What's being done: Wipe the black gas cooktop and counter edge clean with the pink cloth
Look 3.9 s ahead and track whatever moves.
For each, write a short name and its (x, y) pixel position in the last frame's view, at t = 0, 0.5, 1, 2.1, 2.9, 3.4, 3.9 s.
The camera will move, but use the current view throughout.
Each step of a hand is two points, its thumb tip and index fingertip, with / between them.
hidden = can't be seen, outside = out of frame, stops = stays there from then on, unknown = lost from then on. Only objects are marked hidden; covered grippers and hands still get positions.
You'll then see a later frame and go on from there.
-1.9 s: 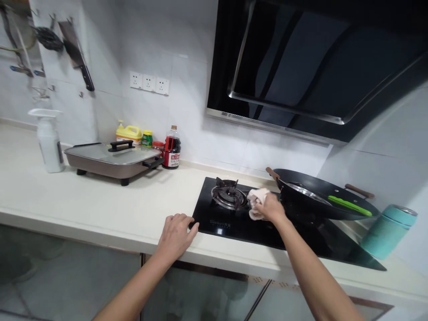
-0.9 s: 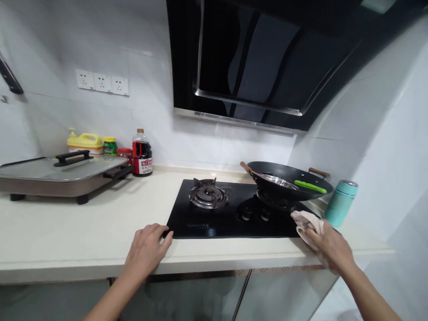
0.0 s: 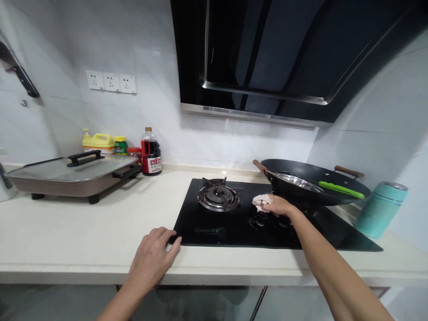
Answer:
pink cleaning cloth: (262, 202) (241, 211) (217, 240) (343, 234) (211, 267) (360, 269) hidden
right hand: (264, 207)/(262, 202) (239, 219)/(239, 211) (213, 256)/(213, 234) (347, 237)/(358, 234) (212, 296)/(217, 264) (354, 283)/(354, 269) unknown

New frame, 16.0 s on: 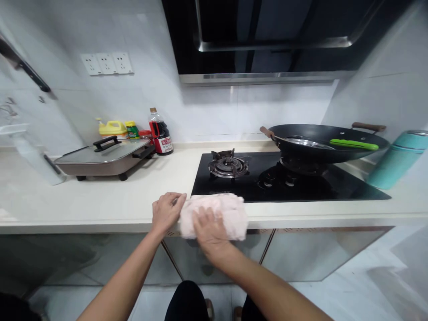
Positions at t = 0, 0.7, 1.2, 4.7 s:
pink cleaning cloth: (215, 215) (300, 211) (393, 209) (281, 239)
right hand: (197, 228)/(192, 215) (296, 226)/(295, 214) (391, 214)/(397, 207) (272, 246)/(272, 244)

